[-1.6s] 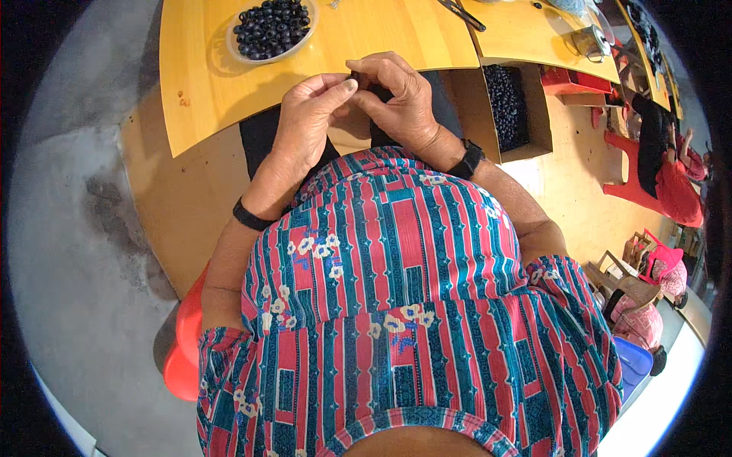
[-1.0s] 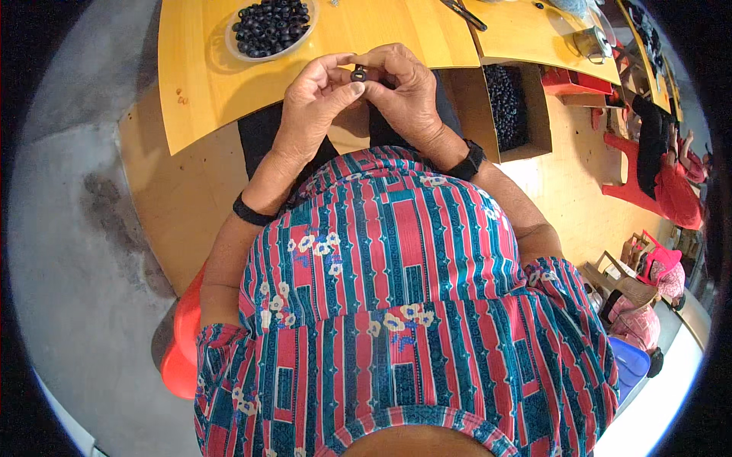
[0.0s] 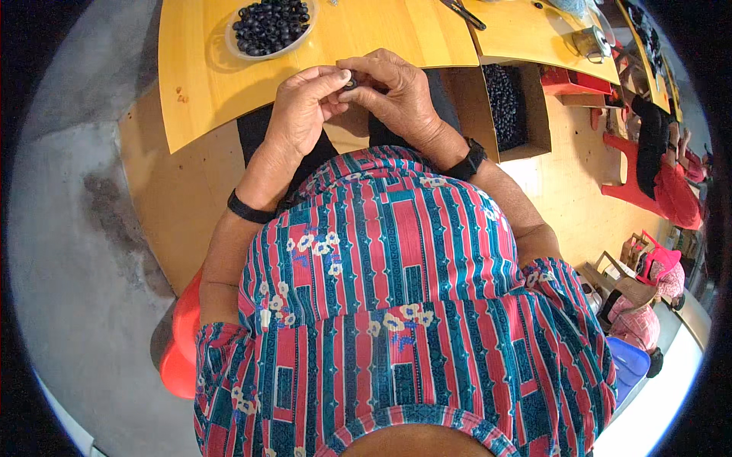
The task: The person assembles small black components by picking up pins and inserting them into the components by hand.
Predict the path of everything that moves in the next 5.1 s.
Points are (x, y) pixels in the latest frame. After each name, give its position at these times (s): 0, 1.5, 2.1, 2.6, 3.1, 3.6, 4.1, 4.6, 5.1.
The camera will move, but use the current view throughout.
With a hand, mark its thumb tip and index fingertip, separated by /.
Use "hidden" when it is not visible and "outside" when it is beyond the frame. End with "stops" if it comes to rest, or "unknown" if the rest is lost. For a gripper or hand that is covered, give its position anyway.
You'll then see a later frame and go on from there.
left hand: (338, 74)/(345, 74) (375, 89)/(356, 57) (390, 107)/(360, 78) (388, 106)/(356, 78) (352, 84)/(357, 85) (354, 88)/(354, 84) (350, 88)/(349, 80) (346, 87)/(343, 82) (341, 84)/(336, 82)
right hand: (342, 100)/(345, 69) (353, 92)/(354, 67) (350, 103)/(355, 74) (353, 103)/(355, 75) (357, 88)/(358, 61) (365, 80)/(355, 66) (366, 74)/(353, 69) (362, 72)/(352, 69) (357, 84)/(354, 68)

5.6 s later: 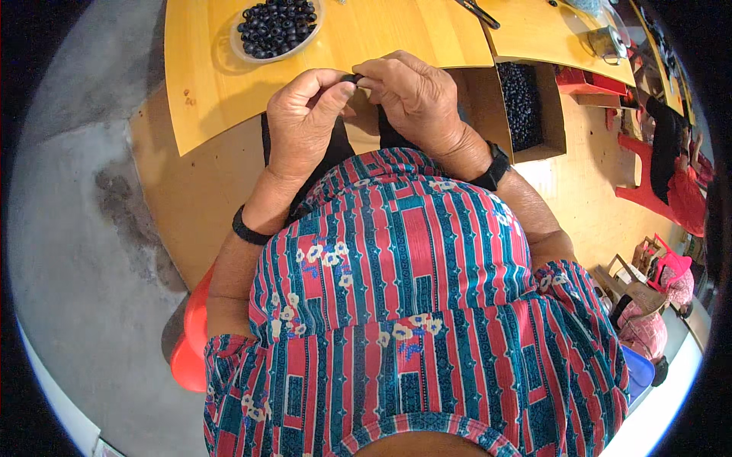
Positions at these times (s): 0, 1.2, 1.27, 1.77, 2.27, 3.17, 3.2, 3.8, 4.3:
small black plastic component: (350, 80) (365, 76) (366, 75) (366, 73) (359, 77) stops
left hand: (351, 85)/(347, 84) (354, 82)/(362, 89) (357, 83)/(363, 88) (355, 79)/(362, 79) (361, 85)/(356, 81) (359, 86)/(346, 83) stops

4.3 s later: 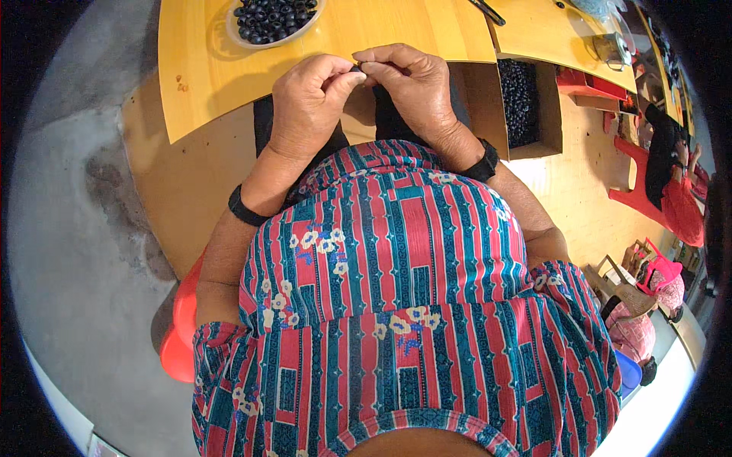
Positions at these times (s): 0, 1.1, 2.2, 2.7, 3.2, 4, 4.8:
left hand: (357, 76)/(347, 69) (354, 74)/(347, 72) (349, 72)/(351, 71) (345, 65)/(352, 68) (354, 73)/(355, 76) (349, 68)/(353, 69) (349, 69)/(347, 69)
right hand: (367, 64)/(362, 59) (367, 63)/(361, 61) (362, 70)/(354, 56) (361, 76)/(354, 55) (367, 61)/(356, 56) (366, 66)/(357, 56) (357, 76)/(356, 61)

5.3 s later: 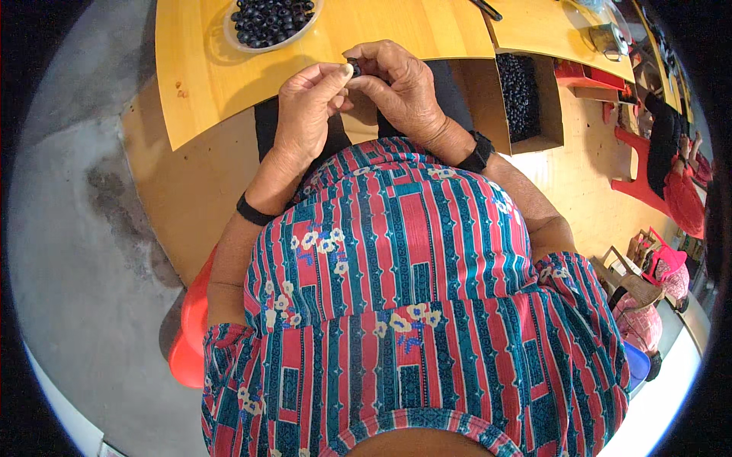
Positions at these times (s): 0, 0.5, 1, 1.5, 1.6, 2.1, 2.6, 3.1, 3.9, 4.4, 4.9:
left hand: (343, 68)/(350, 73) (348, 70)/(354, 72) (353, 74)/(354, 74) (354, 82)/(354, 78) (357, 82)/(355, 78) (357, 82)/(351, 77) (356, 81)/(348, 75) (357, 82)/(352, 77) (349, 77)/(344, 72) (353, 81)/(348, 77) (358, 85)/(355, 83)
right hand: (351, 85)/(355, 56) (356, 83)/(358, 58) (361, 81)/(358, 59) (365, 64)/(359, 66) (363, 64)/(360, 66) (361, 67)/(351, 63) (363, 70)/(358, 62) (366, 66)/(357, 63) (364, 70)/(360, 60) (367, 69)/(358, 65) (374, 73)/(363, 72)

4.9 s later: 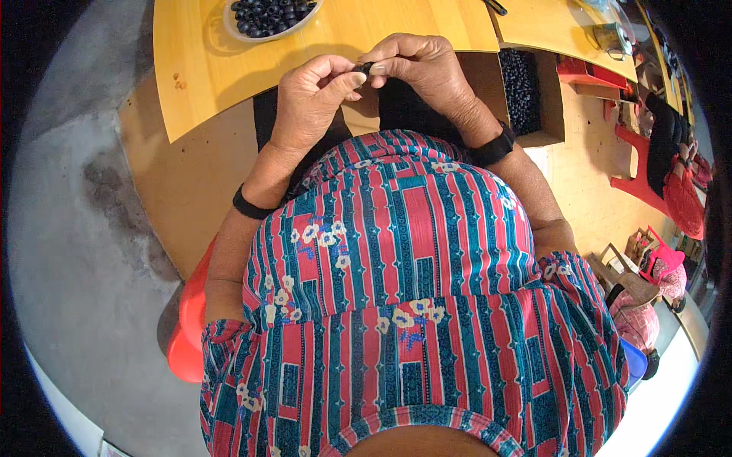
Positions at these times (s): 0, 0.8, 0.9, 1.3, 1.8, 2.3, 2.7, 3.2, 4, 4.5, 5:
left hand: (361, 76)/(357, 74) (363, 77)/(359, 72) (362, 77)/(358, 72) (359, 76)/(355, 70) (357, 78)/(353, 72) (356, 77)/(351, 65) (355, 76)/(353, 61) (360, 80)/(353, 48) (344, 62)/(354, 47) (343, 60)/(352, 43) (371, 79)/(365, 49)
right hand: (377, 65)/(366, 63) (375, 62)/(366, 61) (375, 61)/(367, 59) (372, 66)/(366, 57) (367, 69)/(360, 65) (367, 63)/(358, 54) (379, 62)/(358, 82) (363, 73)/(355, 73) (355, 86)/(347, 59) (362, 76)/(349, 57) (364, 75)/(356, 62)

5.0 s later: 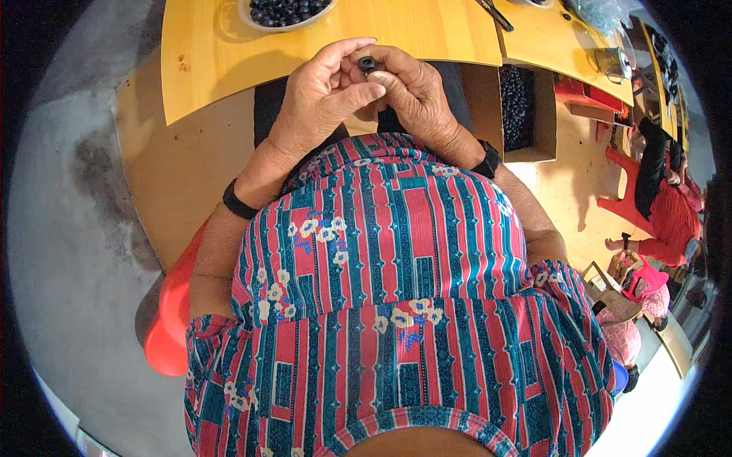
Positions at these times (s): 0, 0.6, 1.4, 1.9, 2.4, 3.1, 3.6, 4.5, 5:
small black plastic component: (367, 65) (367, 72) (430, 25) hidden hidden hidden hidden hidden hidden
left hand: (377, 79)/(374, 50) (389, 85)/(373, 65) (330, 91)/(337, 75) (311, 91)/(318, 77) (439, 71)/(450, 76) (536, 105)/(539, 110) (527, 102)/(529, 104) (326, 95)/(337, 88) (319, 82)/(334, 77)
right hand: (371, 75)/(363, 61) (372, 78)/(363, 71) (439, 24)/(425, 21) outside unknown

